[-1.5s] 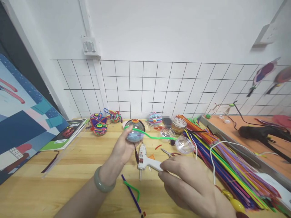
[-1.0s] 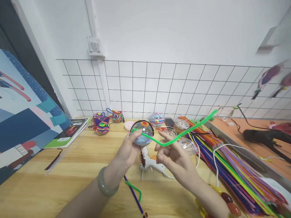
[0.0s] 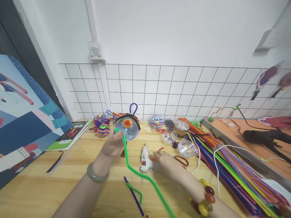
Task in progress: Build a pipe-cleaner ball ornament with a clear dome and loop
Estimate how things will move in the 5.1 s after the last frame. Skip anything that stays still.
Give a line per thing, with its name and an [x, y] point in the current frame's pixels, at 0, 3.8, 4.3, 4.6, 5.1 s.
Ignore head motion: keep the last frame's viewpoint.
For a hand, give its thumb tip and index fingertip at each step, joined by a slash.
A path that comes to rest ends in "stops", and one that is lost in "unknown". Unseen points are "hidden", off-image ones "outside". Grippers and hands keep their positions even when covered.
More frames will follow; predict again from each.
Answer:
long green pipe cleaner: [139, 174] [158, 161] [159, 162] [160, 160] [163, 147]
white hot glue gun: [146, 161] hidden [167, 152] [171, 144] [177, 133]
left hand: [124, 131]/[127, 121] [129, 127]/[129, 121] [129, 127]/[130, 122] [129, 127]/[129, 121] [124, 124]/[124, 118]

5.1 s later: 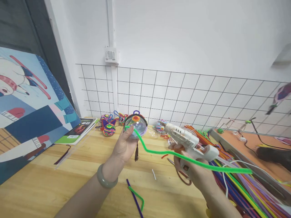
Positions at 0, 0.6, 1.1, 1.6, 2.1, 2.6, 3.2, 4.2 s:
clear dome ball ornament with purple loop: [136, 126] [142, 129] [158, 143] [162, 147] stops
long green pipe cleaner: [172, 153] [178, 164] [196, 184] [203, 167] [198, 157] [196, 153] [195, 150] [189, 145]
white hot glue gun: [187, 140] [148, 165] [163, 172] stops
left hand: [134, 126]/[134, 120] [140, 130]/[140, 123] [160, 144]/[159, 138] [165, 149]/[161, 135] [165, 149]/[164, 136] stops
right hand: [179, 150]/[175, 154] [154, 172]/[152, 169] [162, 167]/[167, 159] [172, 158]/[173, 159] [172, 154]/[174, 158] [171, 153]/[174, 156] [171, 153]/[174, 155] [170, 152]/[173, 138]

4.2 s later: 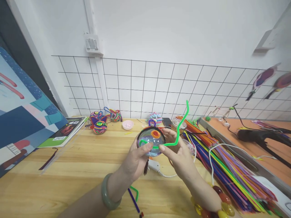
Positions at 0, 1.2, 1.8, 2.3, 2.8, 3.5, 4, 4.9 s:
clear dome ball ornament with purple loop: [151, 140] [153, 140] [156, 140] [156, 143] [152, 146] [151, 148] [150, 148] [154, 144]
long green pipe cleaner: [178, 136] [176, 135] [177, 133] [173, 133] [169, 137] [168, 137] [167, 137] [169, 134]
left hand: [154, 143]/[153, 129] [150, 138]/[154, 128] [142, 130]/[158, 132] [149, 135]/[152, 129] [159, 151]/[156, 133] [156, 153]/[155, 135] [156, 152]/[155, 135] [141, 128]/[150, 126]
right hand: [160, 145]/[162, 130] [160, 142]/[160, 127] [164, 140]/[161, 126] [163, 141]/[158, 129] [158, 148]/[154, 133] [156, 150]/[154, 134] [157, 148]/[154, 135] [161, 140]/[156, 131]

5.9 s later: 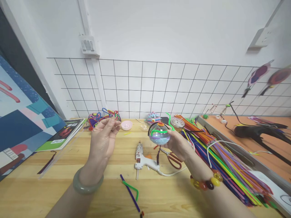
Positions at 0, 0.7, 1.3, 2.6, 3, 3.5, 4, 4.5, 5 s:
clear dome ball ornament with purple loop: [159, 133] [154, 140] [162, 131] [147, 144] [146, 144] [145, 142] [144, 141] [146, 142] [143, 140]
long green pipe cleaner: [172, 128] [167, 133] [175, 126] [161, 135] [159, 136] [154, 144] [154, 142] [155, 142] [154, 140]
left hand: [116, 118]/[114, 120] [147, 140]/[148, 141] [101, 115]/[101, 120] [154, 150]/[149, 126] [153, 147]/[147, 127] [151, 147]/[145, 126] [152, 144]/[143, 126] [154, 145]/[144, 128] [150, 141]/[142, 127]
right hand: [166, 130]/[161, 127] [160, 137]/[156, 125] [169, 128]/[163, 123] [156, 143]/[150, 132] [163, 141]/[161, 125] [159, 145]/[157, 145] [159, 145]/[157, 145] [159, 145]/[157, 145] [159, 145]/[155, 142]

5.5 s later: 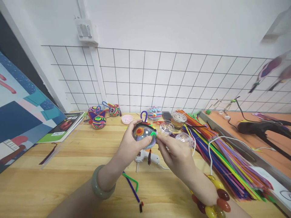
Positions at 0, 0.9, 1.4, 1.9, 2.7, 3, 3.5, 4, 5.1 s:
long green pipe cleaner: [154, 134] [152, 133] [151, 133] [150, 133] [151, 132] [151, 133] [151, 136] [151, 136] [173, 149]
left hand: [151, 137]/[144, 121] [151, 135]/[143, 121] [150, 134]/[147, 128] [149, 134]/[147, 130] [150, 134]/[145, 123] [151, 136]/[143, 119] [151, 138]/[145, 119] stops
right hand: [160, 142]/[155, 138] [160, 145]/[154, 134] [157, 144]/[151, 134] [156, 144]/[150, 134] [158, 145]/[152, 134] [159, 147]/[153, 133] [160, 148]/[153, 133] [160, 146]/[152, 134] [162, 144]/[158, 136]

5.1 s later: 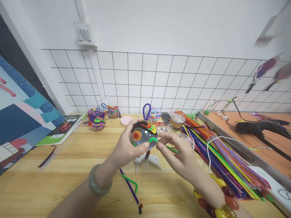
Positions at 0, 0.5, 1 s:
long green pipe cleaner: [170, 149] [171, 150] [200, 152]
left hand: [150, 143]/[144, 121] [151, 151]/[149, 124] [150, 150]/[147, 123]
right hand: [160, 144]/[156, 136] [158, 147]/[159, 152] [159, 151]/[157, 152]

